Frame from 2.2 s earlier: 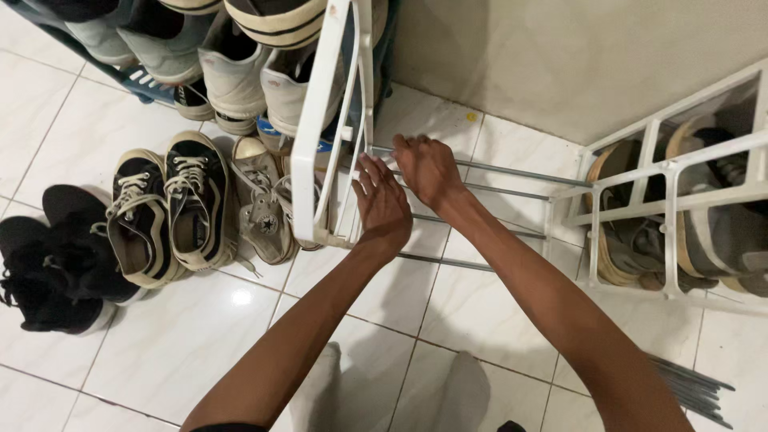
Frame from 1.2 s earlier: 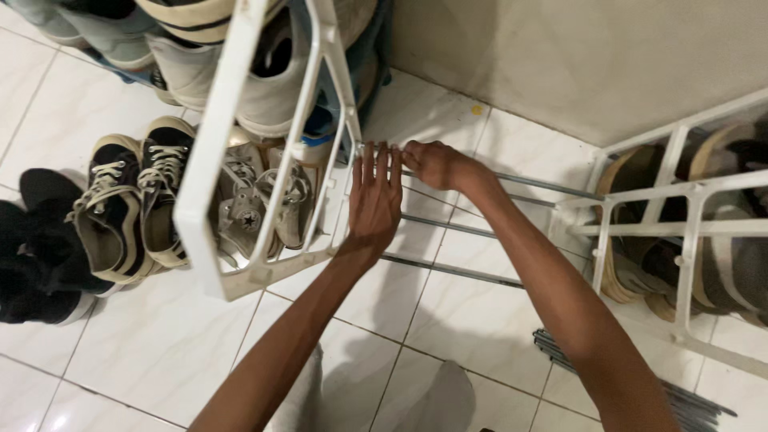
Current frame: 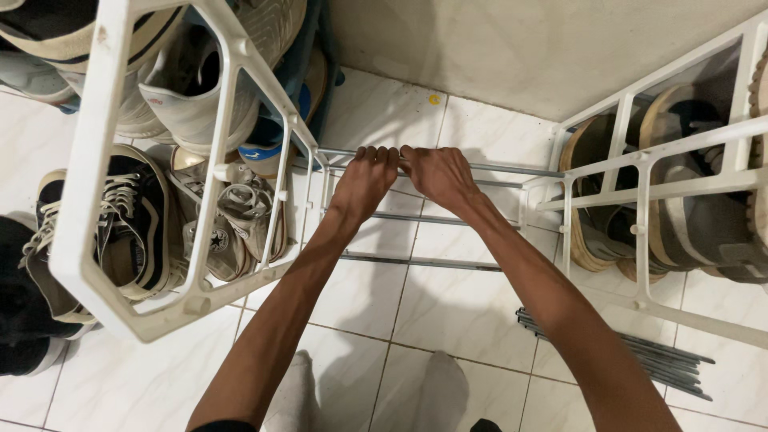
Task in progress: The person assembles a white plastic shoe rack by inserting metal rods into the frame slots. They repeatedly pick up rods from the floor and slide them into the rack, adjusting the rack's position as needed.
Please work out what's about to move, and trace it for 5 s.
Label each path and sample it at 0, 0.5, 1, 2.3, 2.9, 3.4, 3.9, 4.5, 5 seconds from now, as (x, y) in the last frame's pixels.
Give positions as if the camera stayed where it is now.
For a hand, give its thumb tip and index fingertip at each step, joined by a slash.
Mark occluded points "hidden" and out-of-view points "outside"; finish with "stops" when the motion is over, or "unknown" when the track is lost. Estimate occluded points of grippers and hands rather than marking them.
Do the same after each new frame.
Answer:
white plastic shoe rack with metal bars: (426, 220) (432, 221) (426, 227) (422, 269) (402, 279) (387, 279) (384, 274) stops
gray metal rod: (442, 163) (440, 166) (441, 171) (445, 219) (430, 227) stops
left hand: (374, 174)/(384, 160) (378, 172)/(389, 155) (375, 177)/(384, 168) (383, 220)/(396, 203) (368, 240)/(377, 207) (335, 251)/(306, 212) (309, 246)/(295, 204) (307, 251)/(298, 204) (310, 253)/(300, 204)
right hand: (404, 162)/(413, 163) (400, 164)/(402, 166) (408, 170)/(418, 174) (408, 217)/(417, 221) (390, 227)/(395, 216) (319, 207)/(330, 233) (307, 200)/(333, 216) (319, 205)/(331, 210) (310, 200)/(331, 216)

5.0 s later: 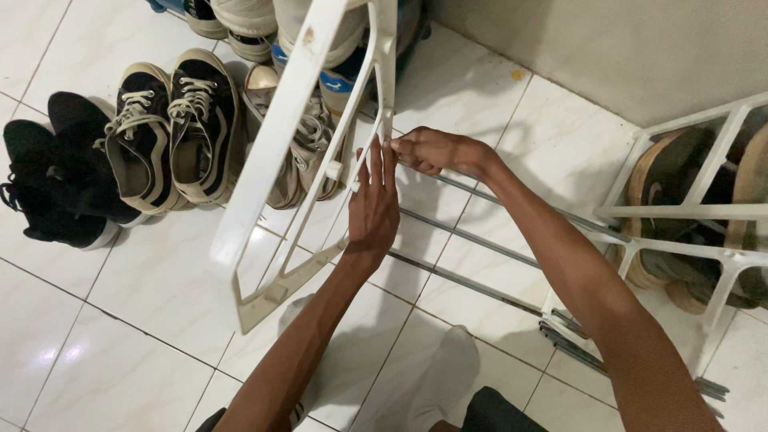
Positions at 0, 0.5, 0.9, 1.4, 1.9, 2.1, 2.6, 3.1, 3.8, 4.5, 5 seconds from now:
left hand: (380, 197)/(384, 145) (383, 191)/(383, 143) (382, 195)/(384, 144) (381, 194)/(384, 142) (383, 198)/(383, 145) (378, 192)/(384, 142) (380, 194)/(388, 141) (382, 196)/(388, 142) (380, 195)/(390, 141) (364, 183)/(383, 142) (369, 176)/(389, 137)
right hand: (391, 144)/(407, 164) (400, 147)/(409, 152) (396, 148)/(404, 148) (395, 144)/(412, 169) (396, 155)/(411, 152) (396, 153)/(413, 152) (395, 146)/(397, 169) (398, 145)/(422, 170) (403, 152)/(413, 153) (401, 142)/(398, 150) (400, 147)/(415, 146)

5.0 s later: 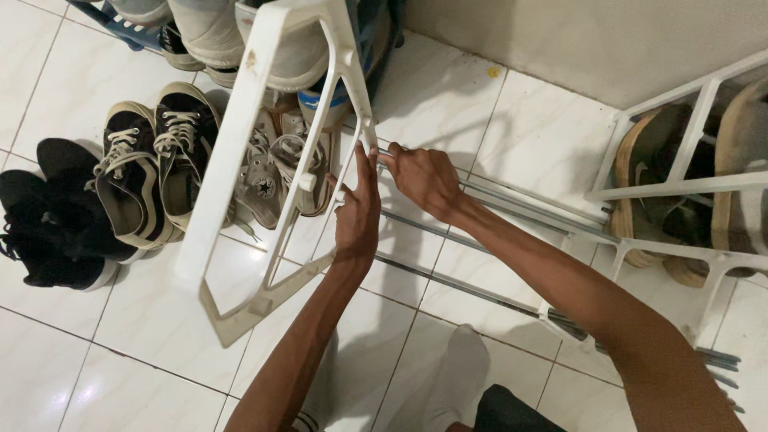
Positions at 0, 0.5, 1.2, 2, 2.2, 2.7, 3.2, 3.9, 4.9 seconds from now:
left hand: (355, 190)/(369, 150) (385, 179)/(368, 149) (372, 149)/(368, 152) (372, 153)/(365, 140) (373, 160)/(369, 155) (377, 153)/(369, 154) (377, 155)/(370, 152) (379, 152)/(373, 154) (384, 147)/(372, 153)
right hand: (382, 158)/(397, 156) (386, 153)/(392, 165) (379, 145)/(382, 150) (386, 144)/(402, 181) (381, 144)/(410, 171) (384, 152)/(403, 166) (388, 152)/(406, 158) (380, 145)/(405, 166) (378, 146)/(392, 156)

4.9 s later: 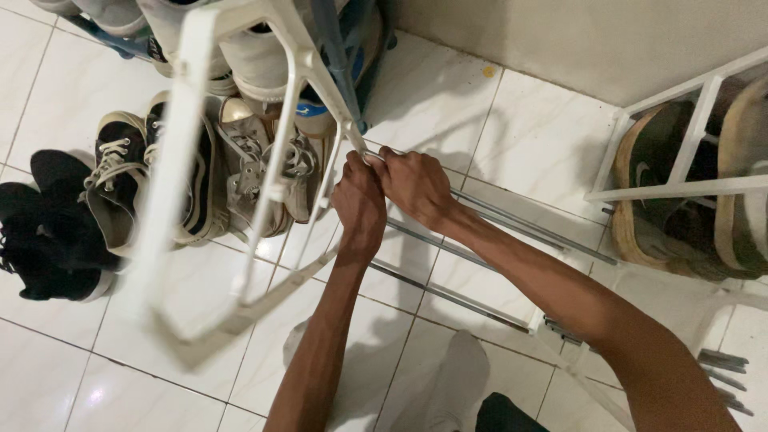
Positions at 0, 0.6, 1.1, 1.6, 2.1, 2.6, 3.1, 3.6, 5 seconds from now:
white plastic shoe rack with metal bars: (438, 242) (442, 241) (462, 240) (462, 240) (483, 246) (467, 253) stops
gray metal rod: (490, 209) (491, 203) (513, 201) (530, 209) (526, 203) (513, 212) (507, 214) (503, 212) (500, 219)
left hand: (376, 160)/(365, 165) (379, 180)/(347, 155) (468, 189)/(475, 159) (590, 257)/(615, 233) (621, 262)/(652, 253) (615, 243)/(650, 234) (630, 243)/(638, 234) (620, 246)/(642, 234) (615, 247)/(651, 234)
right hand: (369, 159)/(385, 168) (381, 169)/(394, 160) (479, 177)/(487, 168) (598, 266)/(620, 250) (590, 284)/(631, 265) (600, 273)/(641, 248) (609, 277)/(640, 247) (610, 272)/(638, 250) (605, 272)/(626, 263)

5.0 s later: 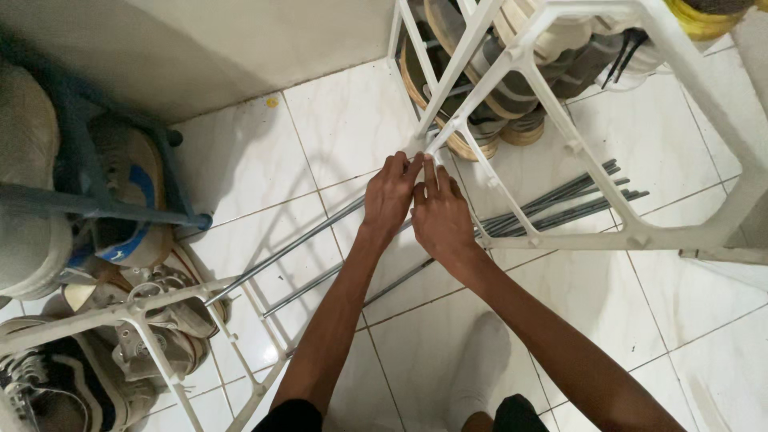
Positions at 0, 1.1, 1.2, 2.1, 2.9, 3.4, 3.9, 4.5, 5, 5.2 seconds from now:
right hand: (420, 206)/(427, 186) (423, 206)/(428, 193) (422, 207)/(428, 199) (417, 211)/(428, 190) (420, 207)/(427, 164) stops

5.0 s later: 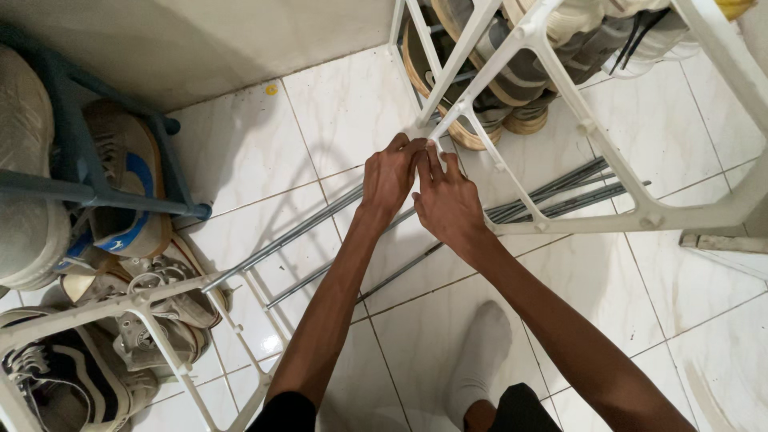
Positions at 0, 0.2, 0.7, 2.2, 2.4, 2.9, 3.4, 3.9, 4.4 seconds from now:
white plastic shoe rack with metal bars: (330, 265) (329, 263) (328, 265) (324, 263) (323, 266) (357, 224) (352, 224) (343, 244) (380, 246)
gray metal rod: (312, 220) (308, 218) (308, 218) (307, 237) (310, 237) (289, 223) (297, 229) (360, 214) (467, 247)
left hand: (416, 154)/(424, 142) (414, 154)/(424, 142) (413, 151)/(419, 141) (406, 161)/(405, 155) (415, 163)/(406, 161) (409, 177)/(409, 178) (416, 200)/(415, 205) (408, 220)/(404, 216) (511, 234)/(509, 225)
right hand: (419, 198)/(430, 152) (418, 196)/(426, 148) (419, 194)/(426, 151) (418, 188)/(423, 156) (417, 186)/(425, 160) (432, 189)/(427, 176) (437, 216)/(436, 200) (502, 226)/(494, 209) (525, 233)/(516, 219)

